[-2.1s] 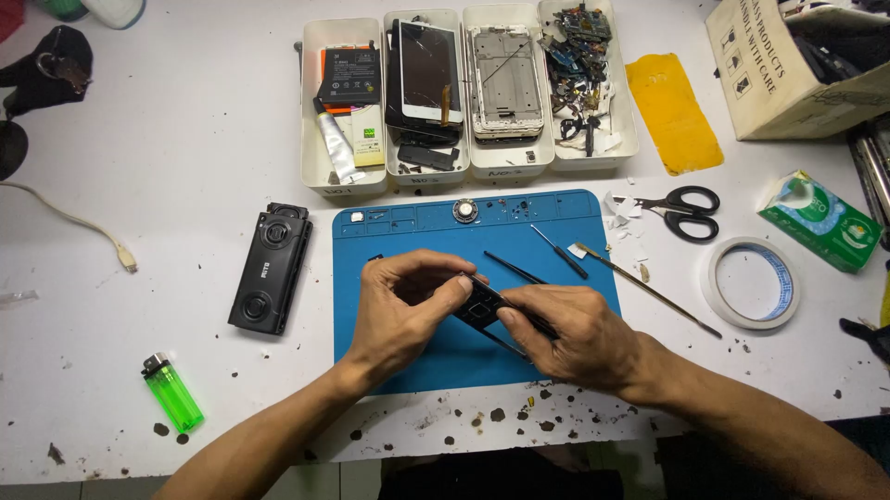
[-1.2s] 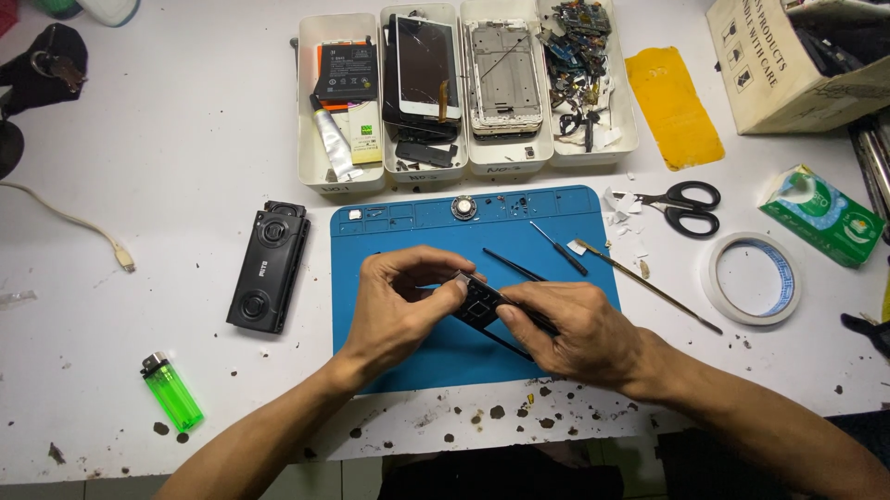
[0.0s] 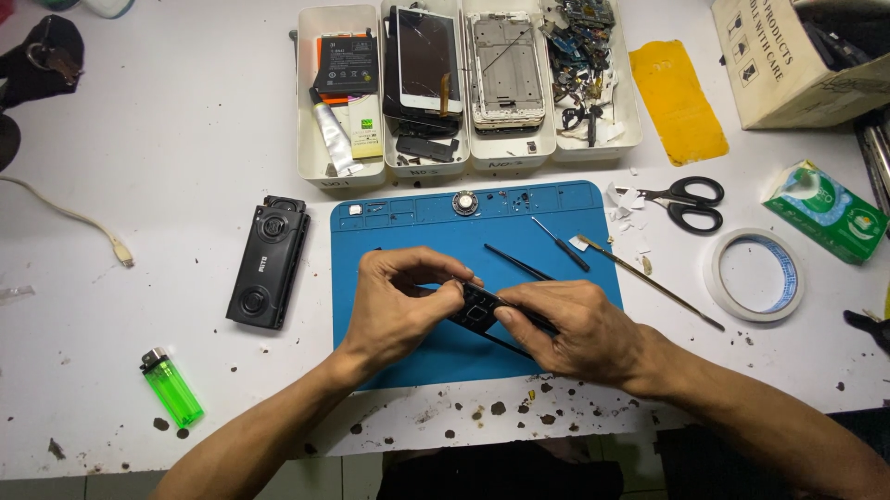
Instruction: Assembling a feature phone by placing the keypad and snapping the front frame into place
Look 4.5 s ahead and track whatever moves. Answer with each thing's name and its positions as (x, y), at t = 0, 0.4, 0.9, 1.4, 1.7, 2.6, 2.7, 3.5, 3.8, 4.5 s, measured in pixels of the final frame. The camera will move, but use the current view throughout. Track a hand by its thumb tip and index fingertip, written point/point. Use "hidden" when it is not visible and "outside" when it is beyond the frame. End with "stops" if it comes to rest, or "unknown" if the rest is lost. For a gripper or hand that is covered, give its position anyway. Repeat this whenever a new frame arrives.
black phone front frame with keypad: (491, 315) (492, 311) (492, 311) (493, 310) (494, 308) (485, 298) (486, 298) (500, 307) (505, 304) (503, 300)
black tweezers: (526, 268) (526, 268) (526, 268) (526, 268) (526, 268) (526, 268) (526, 268) (584, 196) (551, 252) (528, 267)
white tape backing strip: hidden (459, 280) (458, 280) (457, 281) (455, 276) (451, 261) (451, 260) (448, 292) (454, 298) (456, 297)
left hand: (460, 286)/(475, 272) (461, 282)/(479, 267) (464, 281)/(477, 268) (457, 285)/(480, 265) (467, 280)/(478, 259) (451, 274)/(470, 234) (456, 272)/(471, 241) (451, 322)/(453, 264) (458, 328)/(453, 269) (453, 319)/(452, 270)
right hand: (500, 306)/(484, 305) (506, 301)/(488, 301) (503, 304)/(488, 301) (504, 300)/(488, 300) (507, 299)/(488, 298) (589, 220)/(578, 202) (589, 241)/(584, 215) (565, 248)/(550, 229) (517, 273)/(509, 257) (501, 282)/(492, 269)

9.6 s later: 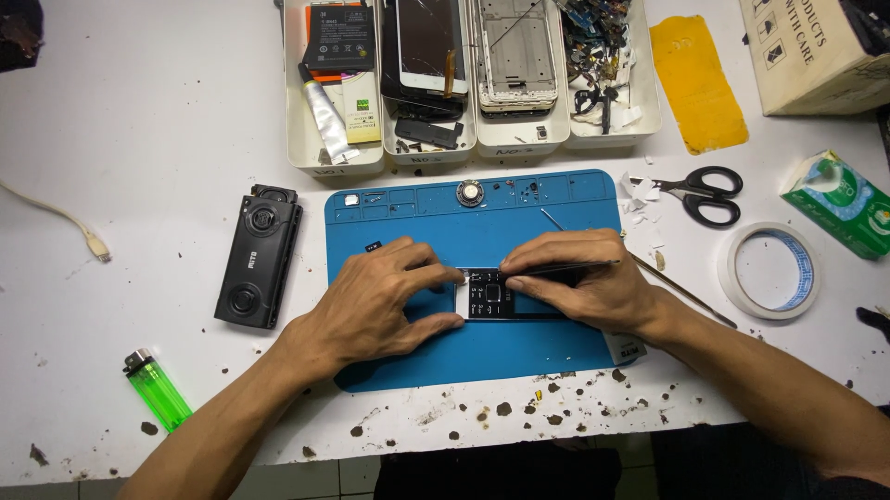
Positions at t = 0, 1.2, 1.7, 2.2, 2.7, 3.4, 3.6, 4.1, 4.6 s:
black tweezers: (545, 268) (545, 265) (549, 269) (641, 288) (656, 332) (646, 317) (646, 302) (622, 301) (547, 251)
grey phone battery: (626, 346) (626, 346) (626, 346) (626, 346) (625, 328) (624, 319) (628, 301) hidden hidden
right hand: (514, 276)/(502, 272) (513, 277)/(505, 271) (513, 279)/(504, 270) (611, 303)/(590, 276) (608, 353)/(625, 311) (609, 352)/(626, 292) (611, 322)/(632, 278) (627, 326)/(584, 280) (524, 263)/(513, 246)

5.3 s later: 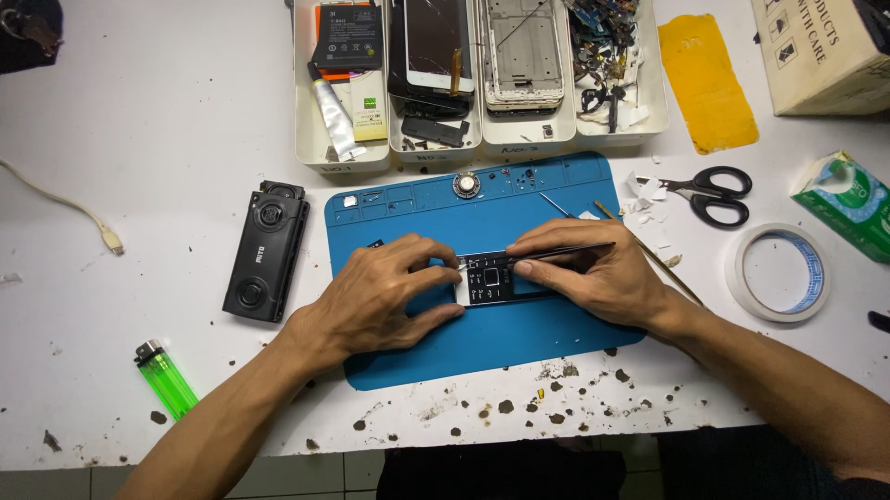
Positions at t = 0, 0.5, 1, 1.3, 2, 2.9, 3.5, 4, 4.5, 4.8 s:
left hand: (461, 302)/(459, 282) (459, 301)/(459, 281) (459, 302)/(457, 278) (459, 303)/(459, 263) (460, 304)/(458, 265) (460, 302)/(459, 276) (458, 301)/(462, 286) (458, 300)/(462, 287) (459, 301)/(459, 286) (462, 303)/(462, 268)
right hand: (524, 266)/(509, 253) (525, 265)/(510, 252) (514, 262)/(504, 250) (517, 261)/(506, 251) (519, 269)/(507, 262) (522, 278)/(512, 273) (525, 269)/(518, 262) (522, 276)/(510, 263) stops

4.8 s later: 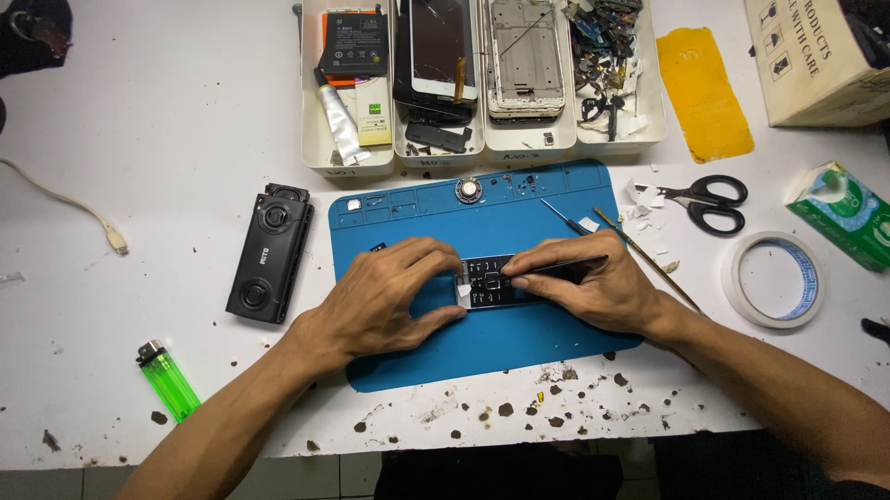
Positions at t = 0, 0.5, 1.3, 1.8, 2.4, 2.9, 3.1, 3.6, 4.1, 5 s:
black phone front frame with keypad: (515, 281) (515, 280) (515, 282) (515, 282) (518, 282) (520, 283) (520, 283) (520, 283) (519, 283) (496, 284)
black tweezers: (544, 269) (547, 269) (553, 275) (558, 285) (649, 223) (751, 155) (752, 157) (701, 170) (629, 252) hidden
white tape backing strip: (464, 294) (466, 297) (470, 304) (473, 319) (536, 276) (646, 208) (630, 212) stops
left hand: (463, 306)/(463, 271) (458, 305)/(465, 265) (458, 314)/(466, 265) (453, 307)/(465, 263) (455, 310)/(458, 265) (458, 312)/(459, 266) (457, 311)/(458, 266) (458, 312)/(459, 267) (447, 290)/(456, 265) (421, 255)/(444, 242)
right hand: (521, 280)/(508, 271) (521, 282)/(509, 276) (528, 288)/(515, 283) (531, 300)/(520, 298) (613, 250)/(609, 235) (716, 185)/(712, 162) (719, 184)/(712, 163) (669, 188)/(660, 187) (602, 242)/(581, 232) (534, 276)/(516, 245)

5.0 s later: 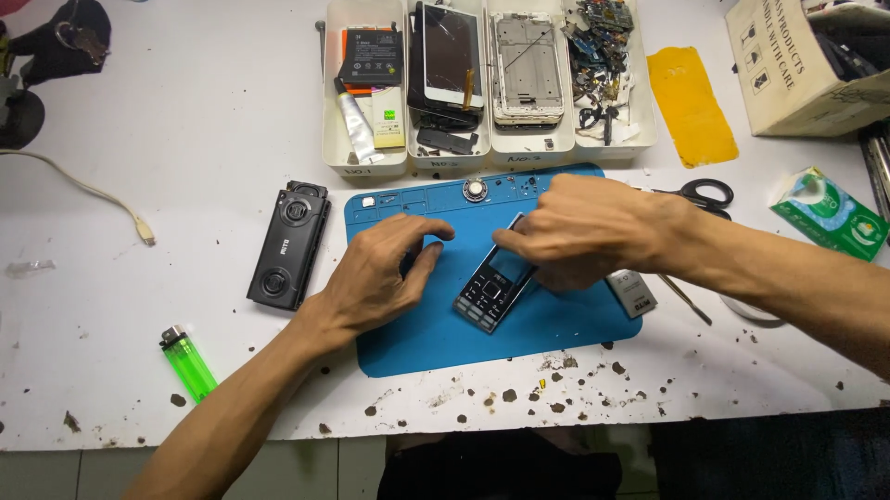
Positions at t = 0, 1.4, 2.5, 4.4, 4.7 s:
black phone front frame with keypad: (503, 275) (487, 276) stops
black tweezers: hidden (541, 281) (548, 317) hidden hidden
left hand: (434, 244)/(457, 232) (477, 338)/(464, 254) (477, 331)/(469, 282) (403, 8)/(372, 66) outside/(328, 4)
right hand: (539, 267)/(522, 239) (517, 330)/(509, 221) (522, 325)/(504, 289) (532, 21)/(537, 37) unknown

